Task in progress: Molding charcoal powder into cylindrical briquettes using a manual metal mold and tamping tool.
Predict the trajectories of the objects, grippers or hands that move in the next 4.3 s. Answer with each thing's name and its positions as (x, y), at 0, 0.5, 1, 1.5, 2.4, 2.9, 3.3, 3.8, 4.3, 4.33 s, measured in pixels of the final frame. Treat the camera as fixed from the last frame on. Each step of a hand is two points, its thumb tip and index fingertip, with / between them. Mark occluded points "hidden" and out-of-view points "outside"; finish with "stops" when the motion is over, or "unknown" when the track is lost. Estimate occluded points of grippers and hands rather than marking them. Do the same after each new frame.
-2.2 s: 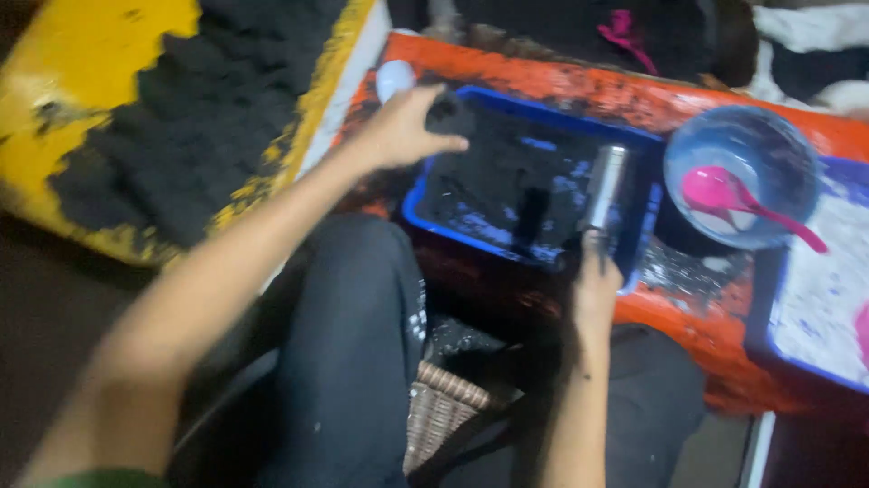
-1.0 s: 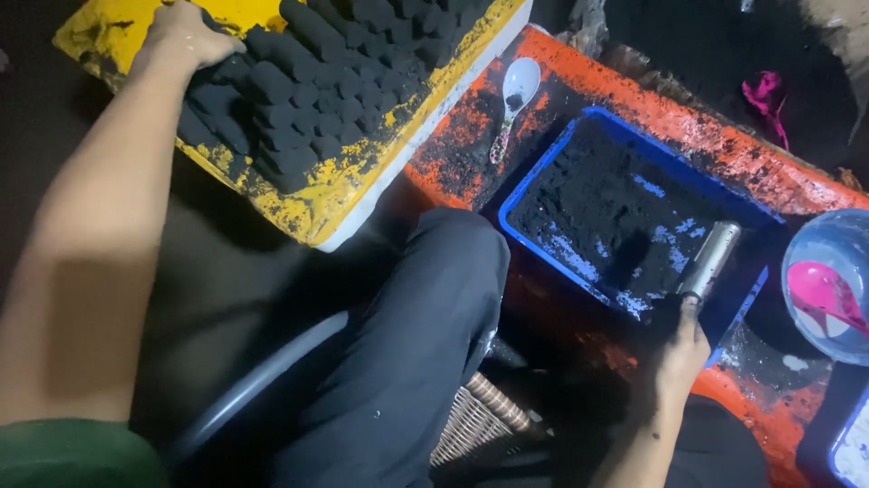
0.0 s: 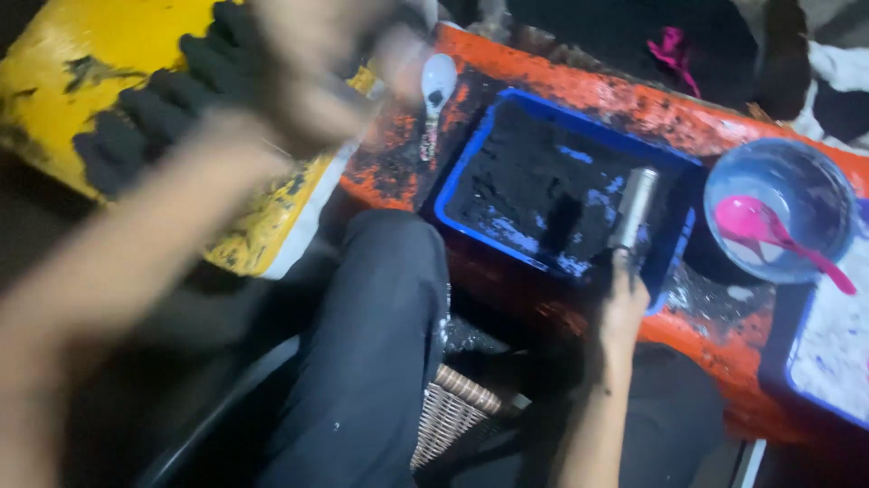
cylindrical metal mold tube: (633, 209) (580, 204) (553, 199) (543, 187) (542, 174) (526, 182) (491, 126) (480, 109) (492, 114) (491, 115)
black tamping rod: (618, 264) (556, 267) (543, 273) (555, 272) (562, 274) (607, 282) (647, 209) (625, 191) stops
right hand: (616, 253)/(601, 264) (561, 244)/(557, 248) (572, 256)/(537, 273) (563, 284)/(571, 288) (579, 288)/(556, 295) (633, 304)/(651, 269) (657, 235)/(681, 200) (533, 189)/(539, 160) (554, 186)/(561, 192) (563, 185)/(571, 193)

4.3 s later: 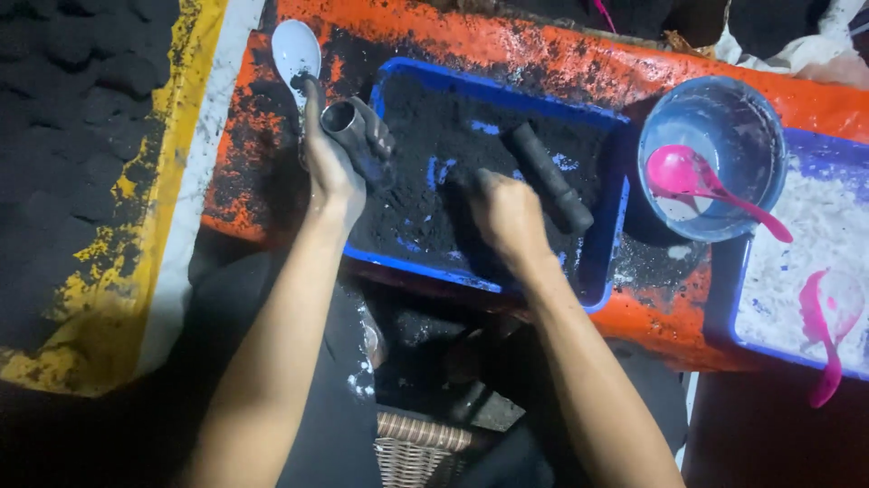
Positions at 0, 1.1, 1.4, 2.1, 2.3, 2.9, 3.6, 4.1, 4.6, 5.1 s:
cylindrical metal mold tube: (357, 142) (366, 145) (371, 158) (396, 170) (403, 171) (409, 171) (399, 175) (377, 159) (372, 157) (331, 139)
black tamping rod: (550, 178) (504, 153) (472, 200) (472, 200) (472, 200) (472, 200) (499, 169) (503, 132) stops
left hand: (307, 79)/(366, 135) (323, 89)/(374, 131) (334, 100)/(378, 139) (371, 121)/(411, 155) (380, 123)/(420, 154) (395, 121)/(426, 154) (378, 125)/(411, 149) (344, 114)/(389, 127) (333, 115)/(379, 135) (276, 107)/(337, 114)
right hand: (477, 190)/(487, 199) (518, 183)/(510, 152) (496, 154)/(465, 128) (579, 212)/(574, 200) (559, 185)/(515, 153) (584, 229)/(573, 216) (510, 207)/(500, 187) (461, 262)/(434, 234) (479, 187)/(460, 152) (386, 127)/(396, 78)

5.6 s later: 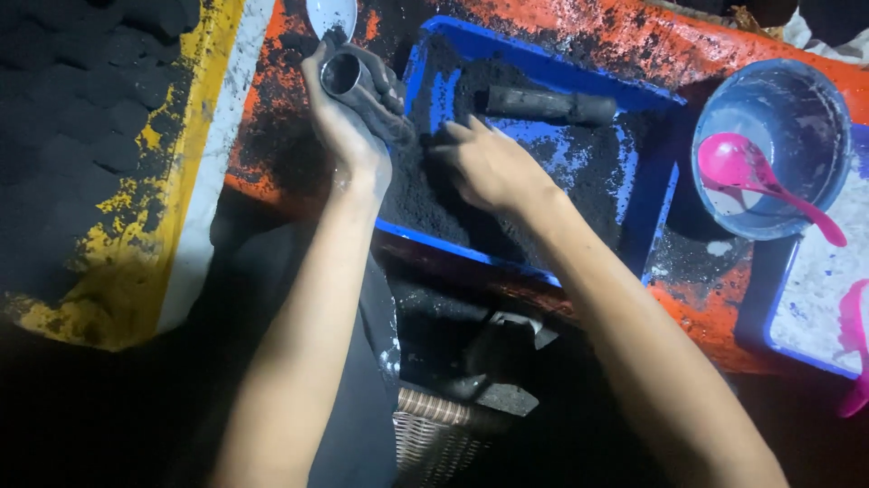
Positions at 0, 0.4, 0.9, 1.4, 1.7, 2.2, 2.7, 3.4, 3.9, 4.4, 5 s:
cylindrical metal mold tube: (365, 99) (377, 103) (381, 104) (388, 104) (389, 104) (401, 106) stops
left hand: (319, 53)/(378, 80) (329, 60)/(389, 79) (339, 55)/(395, 85) (348, 55)/(403, 81) (353, 56)/(405, 90) (360, 62)/(413, 79) (364, 62)/(413, 78) (364, 62)/(418, 78) (367, 64)/(420, 79) (369, 65)/(415, 81) (364, 71)/(389, 57)
right hand: (465, 171)/(432, 155) (496, 215)/(465, 189) (498, 181)/(517, 184) (523, 192)/(537, 196) (553, 193)/(563, 198) (468, 215)/(454, 188) (491, 186)/(513, 196) (484, 186)/(518, 193) (489, 189)/(493, 174) (471, 186)/(476, 181) (512, 184)/(516, 192)

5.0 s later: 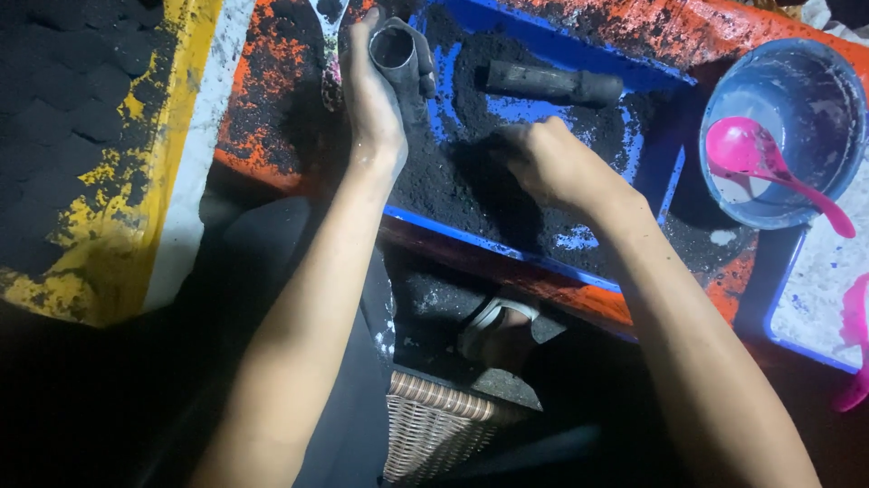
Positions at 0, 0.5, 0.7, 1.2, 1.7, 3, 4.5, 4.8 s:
left hand: (358, 34)/(386, 22) (362, 22)/(412, 39) (361, 23)/(412, 44) (365, 26)/(406, 38) (362, 23)/(409, 41) (371, 25)/(421, 51) (370, 23)/(412, 41) (362, 26)/(377, 11)
right hand: (513, 162)/(518, 170) (549, 216)/(524, 171) (550, 194)/(545, 199) (548, 196)/(533, 191) (510, 209)/(496, 147) (531, 172)/(525, 155) (488, 149)/(482, 142) (465, 158)/(466, 137)

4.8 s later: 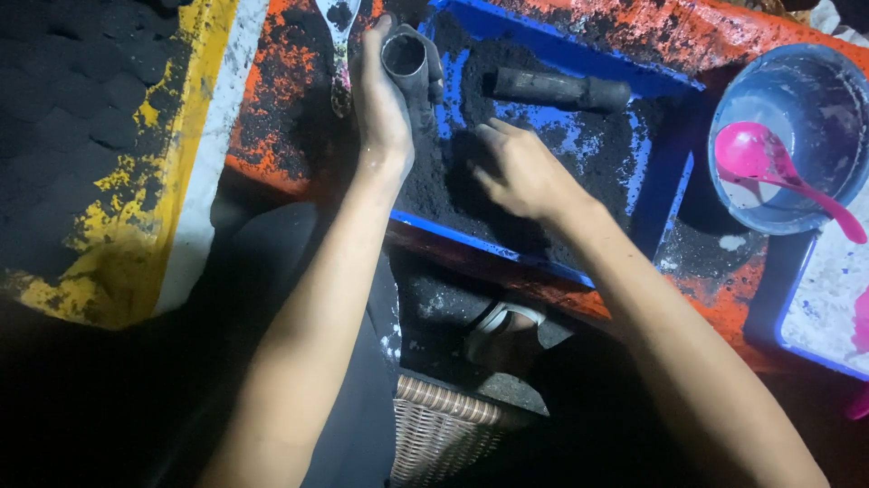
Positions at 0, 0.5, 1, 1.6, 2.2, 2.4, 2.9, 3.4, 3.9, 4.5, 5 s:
cylindrical metal mold tube: (411, 81) (407, 81) (411, 79) (404, 75) (406, 72) (405, 72) (406, 71) (397, 70) (382, 61) (384, 58) (393, 57)
left hand: (373, 36)/(387, 21) (375, 30)/(424, 54) (377, 31)/(408, 35) (369, 24)/(403, 34) (371, 23)/(412, 38) (371, 21)/(422, 44) (376, 20)/(426, 47) (360, 12)/(412, 40) (337, 3)/(398, 30) (343, 1)/(403, 30) outside/(409, 36)
right hand: (473, 164)/(474, 143) (506, 179)/(497, 160) (489, 197)/(458, 176) (487, 234)/(470, 155) (500, 174)/(510, 184) (508, 187)/(512, 125) (553, 180)/(543, 137) (417, 193)/(430, 113) (407, 206)/(396, 196) (516, 223)/(503, 170) (509, 195)/(496, 150)

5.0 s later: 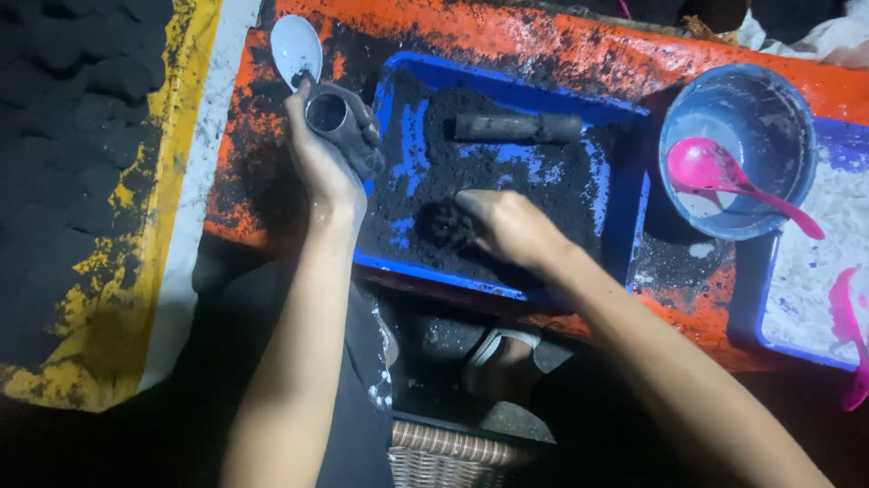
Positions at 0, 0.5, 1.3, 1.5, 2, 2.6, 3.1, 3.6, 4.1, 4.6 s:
cylindrical metal mold tube: (344, 131) (357, 138) (373, 140) (375, 143) (378, 146) (382, 146) (433, 169) (467, 185) (459, 188) (467, 191)
left hand: (303, 87)/(356, 111) (317, 95)/(362, 102) (335, 96)/(385, 118) (339, 99)/(390, 124) (344, 101)/(395, 130) (350, 104)/(382, 118) (399, 125)/(398, 102) (446, 160)/(465, 176) (435, 159)/(463, 160) (438, 156)/(469, 169)
right hand: (477, 233)/(459, 192) (522, 222)/(516, 205) (471, 232)/(455, 207) (501, 223)/(482, 168) (534, 213)/(511, 180) (448, 254)/(440, 229) (523, 132)/(488, 138) (564, 104)/(514, 120) (511, 235)/(524, 177) (471, 288)/(461, 247)

